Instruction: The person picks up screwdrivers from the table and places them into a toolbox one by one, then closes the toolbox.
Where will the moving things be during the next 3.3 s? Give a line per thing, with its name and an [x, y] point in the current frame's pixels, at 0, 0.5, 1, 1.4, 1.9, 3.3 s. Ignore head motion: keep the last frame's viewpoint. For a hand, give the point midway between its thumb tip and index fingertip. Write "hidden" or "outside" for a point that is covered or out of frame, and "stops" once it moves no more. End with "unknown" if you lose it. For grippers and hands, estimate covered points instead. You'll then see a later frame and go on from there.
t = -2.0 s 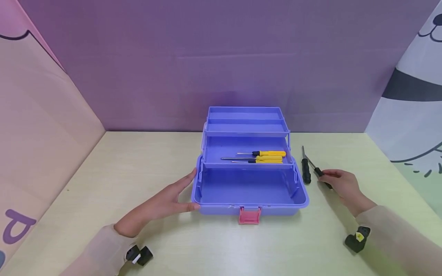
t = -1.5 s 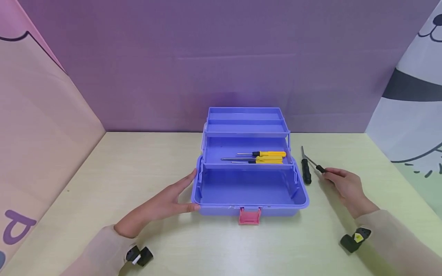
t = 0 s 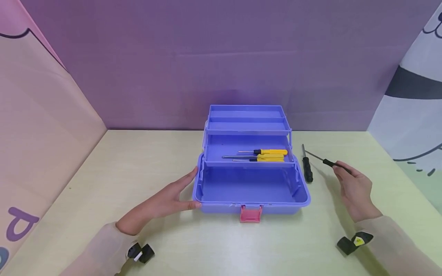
slim black-handled screwdriver: [328, 162] [322, 161] [320, 158] [319, 155] [325, 152] [295, 148]
right hand: [325, 162] [321, 162] [320, 159] [320, 157] [326, 154] [296, 147]

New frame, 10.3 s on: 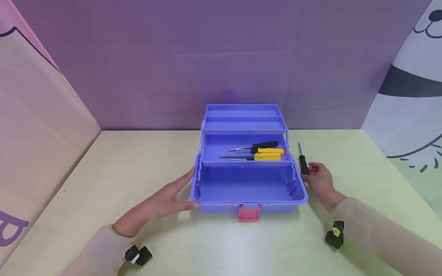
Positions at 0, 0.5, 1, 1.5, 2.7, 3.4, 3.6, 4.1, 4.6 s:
thick black-handled screwdriver: [303, 162] [301, 161] [301, 160] [307, 157] [315, 151] [323, 142] [324, 140] [319, 138] [302, 140]
right hand: [296, 170] [297, 171] [301, 168] [307, 163] [323, 157] [332, 150] [333, 149] [329, 147] [316, 146]

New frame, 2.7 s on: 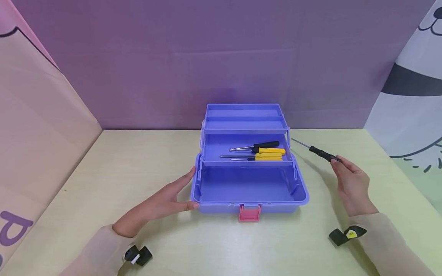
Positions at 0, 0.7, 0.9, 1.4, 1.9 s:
thick black-handled screwdriver: [317, 151] [325, 142] [326, 140] [320, 138] [304, 140]
right hand: [324, 157] [334, 150] [335, 149] [331, 147] [317, 146]

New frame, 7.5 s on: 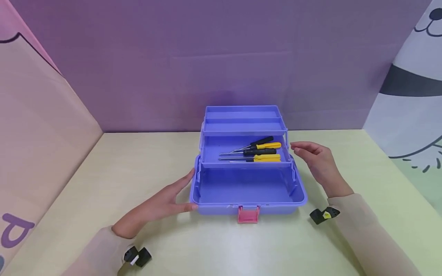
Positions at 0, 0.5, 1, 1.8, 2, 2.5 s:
left hand: [191, 185] [183, 174] [186, 156] [192, 156] stops
right hand: [283, 146] [288, 146] [285, 149] [279, 154] stops

